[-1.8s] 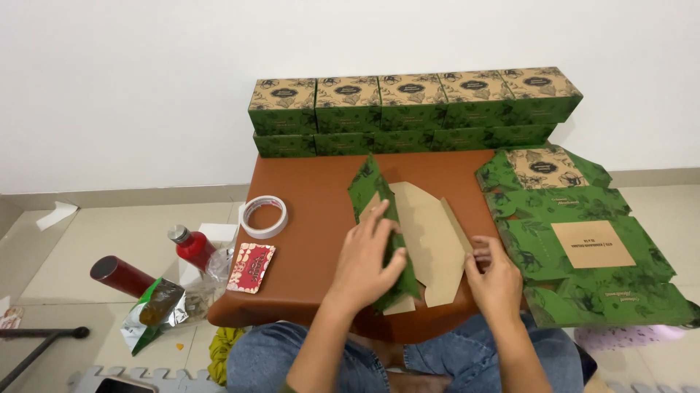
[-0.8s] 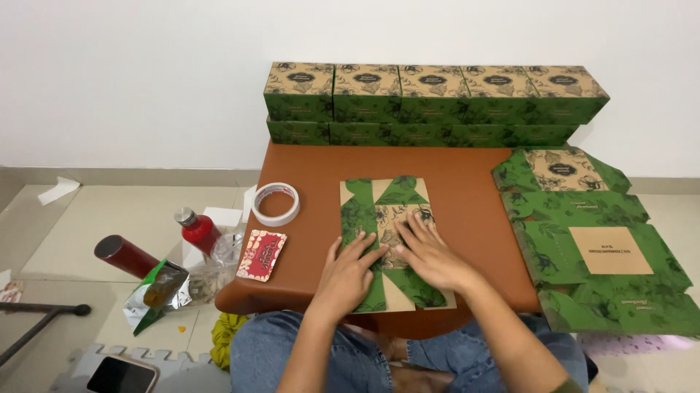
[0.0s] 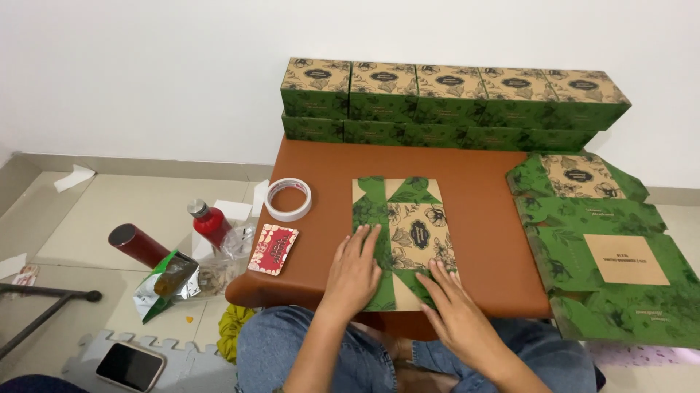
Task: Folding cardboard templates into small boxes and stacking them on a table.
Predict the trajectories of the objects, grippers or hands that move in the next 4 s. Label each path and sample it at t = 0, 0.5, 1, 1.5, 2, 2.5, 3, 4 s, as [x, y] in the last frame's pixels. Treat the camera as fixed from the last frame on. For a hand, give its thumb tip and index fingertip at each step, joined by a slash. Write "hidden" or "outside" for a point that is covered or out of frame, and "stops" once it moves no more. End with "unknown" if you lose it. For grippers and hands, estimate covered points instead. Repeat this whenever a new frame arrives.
green and tan cardboard box template: [401, 242] [407, 224] [407, 183] [416, 201] stops
left hand: [372, 263]/[374, 226] [407, 287]/[397, 249] [399, 241]/[414, 216] [391, 273]/[401, 266] [398, 286]/[403, 278] [392, 284]/[402, 274] [366, 284]/[373, 267] [426, 314]/[416, 273]
right hand: [423, 308]/[421, 276] [476, 200]/[479, 195] [465, 207]/[460, 185] [483, 271]/[476, 267] [450, 304]/[447, 270] [429, 310]/[431, 275] [445, 285]/[440, 261] [445, 284]/[442, 263]

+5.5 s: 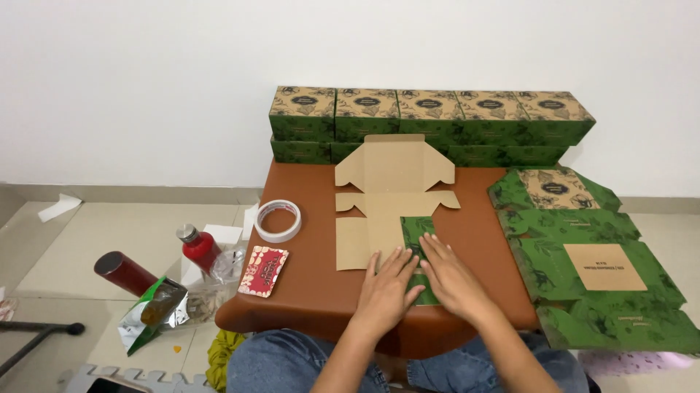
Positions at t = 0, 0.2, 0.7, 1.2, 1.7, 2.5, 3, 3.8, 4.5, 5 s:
green and tan cardboard box template: [397, 221] [397, 222] [401, 236] [406, 241] stops
left hand: [421, 287]/[414, 259] [421, 289]/[413, 260] [396, 310]/[366, 290] [402, 314]/[394, 283] [400, 256]/[390, 242] [414, 267]/[418, 252] [413, 268]/[413, 249] [413, 262]/[384, 222] [389, 215]/[387, 210] [409, 226]/[412, 217]
right hand: [422, 263]/[423, 239] [433, 291]/[429, 265] [414, 289]/[427, 256] [416, 293]/[430, 259] [422, 290]/[432, 259] [429, 246]/[427, 222] [431, 237]/[422, 223] [430, 223]/[426, 221] [432, 219]/[434, 205] [430, 213]/[420, 190]

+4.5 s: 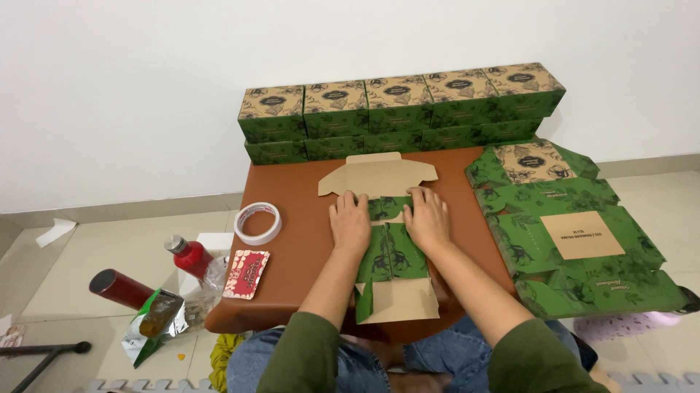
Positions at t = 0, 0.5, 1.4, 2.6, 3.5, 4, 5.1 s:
green and tan cardboard box template: [386, 231] [381, 232] [387, 231] [391, 244] [397, 211] [388, 212] [382, 211]
left hand: [365, 207]/[363, 202] [384, 216]/[388, 207] [383, 216]/[349, 198] [344, 193]/[336, 178] [330, 231]/[311, 206] [412, 232]/[415, 236] [434, 248]/[435, 240]
right hand: [407, 207]/[409, 193] [406, 202]/[394, 179] [403, 180]/[391, 168] [411, 166]/[401, 155] [492, 259]/[494, 239] [478, 259]/[475, 255] [456, 245]/[442, 241]

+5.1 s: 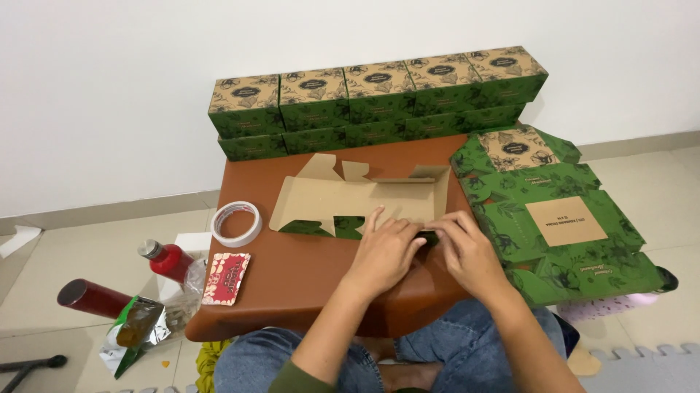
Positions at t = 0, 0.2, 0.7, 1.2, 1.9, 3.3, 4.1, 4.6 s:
green and tan cardboard box template: [366, 203] [372, 211] [384, 219] [360, 225] [365, 217] [362, 212] [356, 216] [359, 219]
left hand: [420, 239]/[421, 231] [408, 252]/[420, 255] [328, 253]/[336, 229] [349, 314]/[342, 305] [346, 284]/[343, 279] [349, 275]/[349, 268] [358, 297]/[348, 265] [357, 267]/[355, 257]
right hand: [442, 234]/[428, 231] [465, 235]/[439, 220] [457, 294]/[447, 284] [391, 280]/[378, 266] [386, 266]/[368, 261] [381, 262]/[367, 253] [406, 245]/[401, 225] [397, 267]/[390, 260]

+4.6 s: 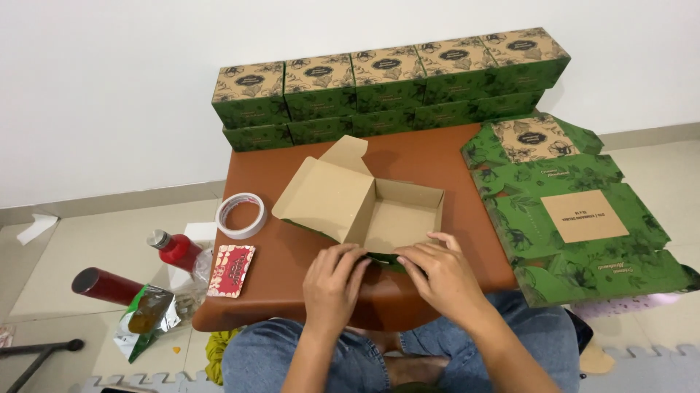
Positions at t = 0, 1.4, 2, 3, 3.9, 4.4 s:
green and tan cardboard box template: [366, 212] [365, 213] [379, 202] [392, 209] [393, 202] [396, 211]
red card with cream patterned border: [231, 271] [231, 271] [231, 271] [326, 257] [397, 227] [392, 228]
left hand: [364, 261]/[361, 250] [375, 264]/[383, 249] [292, 257]/[281, 234] [321, 285]/[326, 271] [376, 232]/[379, 236] [350, 160]/[325, 132]
right hand: [405, 261]/[398, 254] [401, 269]/[390, 253] [400, 278]/[387, 266] [385, 286]/[378, 271] [410, 231]/[414, 232] [431, 147]/[446, 124]

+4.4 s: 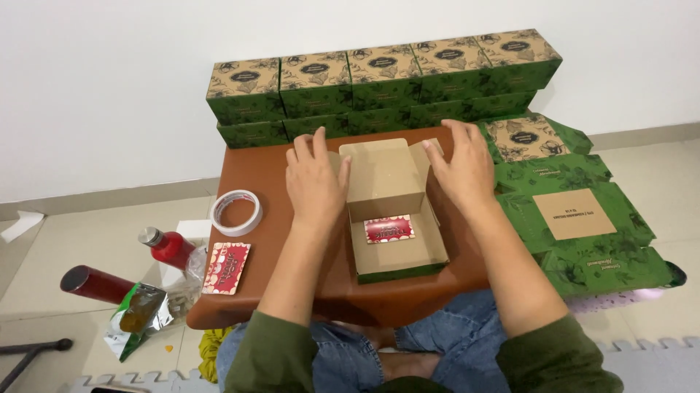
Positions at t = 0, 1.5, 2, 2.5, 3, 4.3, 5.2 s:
green and tan cardboard box template: [392, 212] [395, 240] [396, 241] [396, 237] [397, 235] [520, 75] [530, 41]
left hand: [347, 160]/[321, 132] [346, 260]/[343, 217] [347, 263]/[343, 218] [359, 274]/[352, 251] [358, 268]/[358, 260] [474, 114]/[479, 74] [495, 76]/[504, 30]
right hand: [428, 148]/[443, 125] [441, 253]/[432, 217] [440, 257]/[430, 218] [444, 264]/[443, 240] [444, 268]/[442, 252] [567, 110]/[570, 89] [549, 45]/[577, 26]

